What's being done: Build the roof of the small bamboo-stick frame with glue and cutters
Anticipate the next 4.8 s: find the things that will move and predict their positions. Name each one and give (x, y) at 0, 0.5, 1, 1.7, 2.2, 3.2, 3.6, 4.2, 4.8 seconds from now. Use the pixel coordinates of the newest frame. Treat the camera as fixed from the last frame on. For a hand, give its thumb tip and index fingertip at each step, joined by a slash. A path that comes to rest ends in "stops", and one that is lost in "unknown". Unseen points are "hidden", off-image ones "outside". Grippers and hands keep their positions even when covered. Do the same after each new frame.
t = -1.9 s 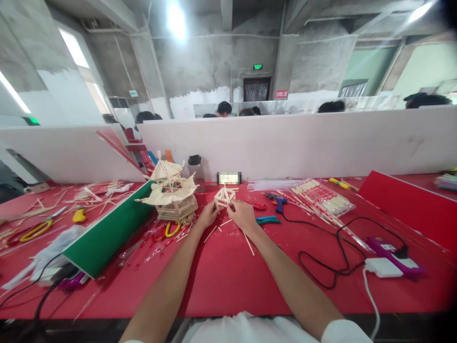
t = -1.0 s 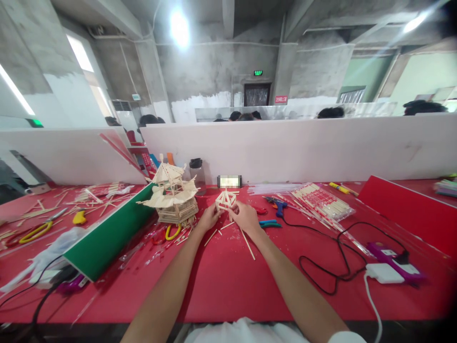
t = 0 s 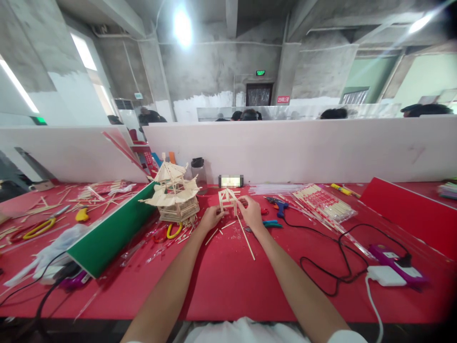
short bamboo stick: (228, 225) (228, 225) (228, 225) (229, 227) (226, 221) (233, 201) stops
left hand: (227, 212)/(228, 211) (227, 212)/(228, 211) (223, 215)/(222, 213) (223, 230)/(222, 231) (221, 216)/(222, 218) (224, 203)/(223, 193) stops
right hand: (238, 201)/(237, 202) (240, 202)/(240, 200) (239, 221)/(242, 221) (234, 225)/(234, 224) (231, 224)/(230, 224) (236, 205)/(236, 207) (237, 203)/(239, 205) stops

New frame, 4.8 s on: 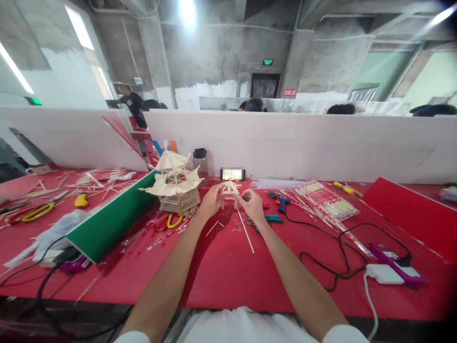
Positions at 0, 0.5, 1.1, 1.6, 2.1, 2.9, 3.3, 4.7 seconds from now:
short bamboo stick: (236, 194) (236, 194) (236, 193) (235, 192) (235, 191) (250, 204) (246, 199) (235, 192)
left hand: (225, 195)/(225, 186) (225, 196)/(226, 186) (236, 201)/(234, 209) (238, 196)/(239, 203) (238, 196)/(239, 201) (251, 211)/(250, 213) (246, 204)/(247, 209) (240, 196)/(239, 199)
right hand: (238, 196)/(243, 198) (238, 195)/(243, 198) (239, 195)/(243, 197) (238, 195)/(243, 197) (238, 197)/(243, 198) (258, 216)/(257, 217) (258, 216)/(258, 215) unknown

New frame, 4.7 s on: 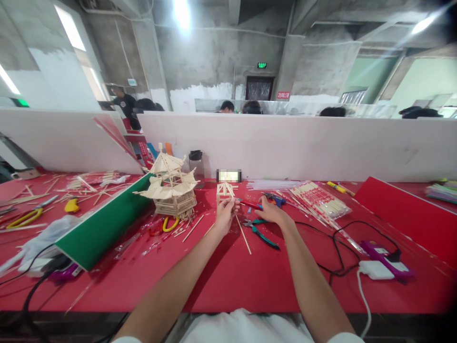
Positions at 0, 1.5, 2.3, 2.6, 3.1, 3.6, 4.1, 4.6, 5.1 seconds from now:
blue pen: hidden (259, 194) (247, 197) stops

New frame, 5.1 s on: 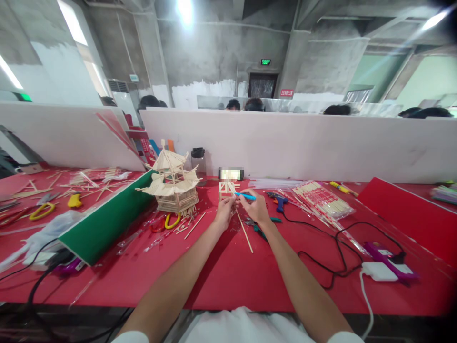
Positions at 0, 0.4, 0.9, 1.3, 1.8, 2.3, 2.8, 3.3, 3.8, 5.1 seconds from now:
blue pen: (246, 196) (245, 196) (258, 191) (259, 191) (253, 200) (252, 205) (251, 205) (255, 194) (248, 196) (252, 198)
right hand: (242, 196)/(240, 195) (241, 197)/(239, 195) (254, 191)/(250, 188) (254, 190)/(251, 187) (251, 202)/(247, 198) (250, 209)/(247, 203) (249, 208)/(245, 203) (250, 192)/(249, 193) (245, 196)/(244, 196) (250, 202)/(246, 201)

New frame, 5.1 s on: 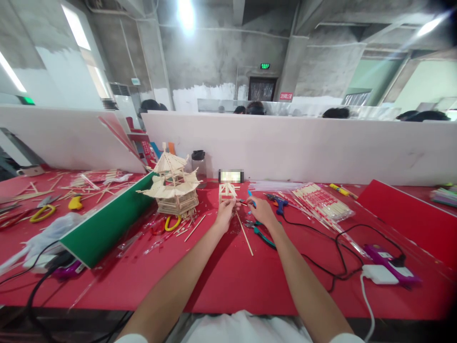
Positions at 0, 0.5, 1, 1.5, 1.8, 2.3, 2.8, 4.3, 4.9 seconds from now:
short bamboo stick: (233, 194) (240, 196) (249, 199) (254, 202) (250, 198) (237, 190) (240, 191) (246, 195) (251, 204)
blue pen: (252, 200) (250, 202) (256, 196) (260, 198) (259, 193) (259, 194) (252, 204) hidden (259, 216)
left hand: (238, 197)/(239, 201) (243, 201)/(244, 206) (249, 207)/(249, 210) (255, 211)/(255, 213) (251, 205)/(252, 207) (241, 195)/(241, 198) (242, 197)/(243, 199) (248, 203)/(246, 208) (251, 212)/(248, 218)
right hand: (250, 205)/(246, 203) (249, 210)/(245, 207) (249, 204)/(253, 201) (254, 209)/(259, 204) (258, 199)/(256, 199) (262, 199)/(256, 200) (258, 206)/(257, 211) (265, 188)/(264, 198) (253, 198)/(251, 200)

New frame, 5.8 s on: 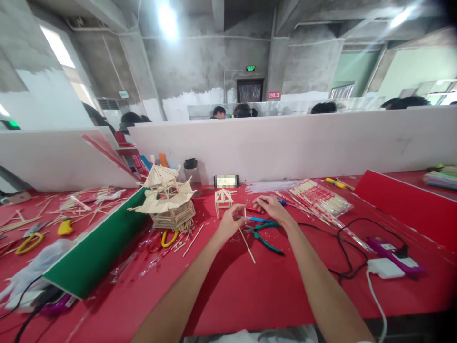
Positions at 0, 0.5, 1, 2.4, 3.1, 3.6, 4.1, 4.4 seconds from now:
right hand: (256, 199)/(253, 204) (257, 197)/(259, 205) (260, 196)/(261, 202) (258, 196)/(255, 201) (258, 200)/(252, 200) (257, 209)/(249, 207) (254, 207)/(248, 205) (244, 208)/(243, 206)

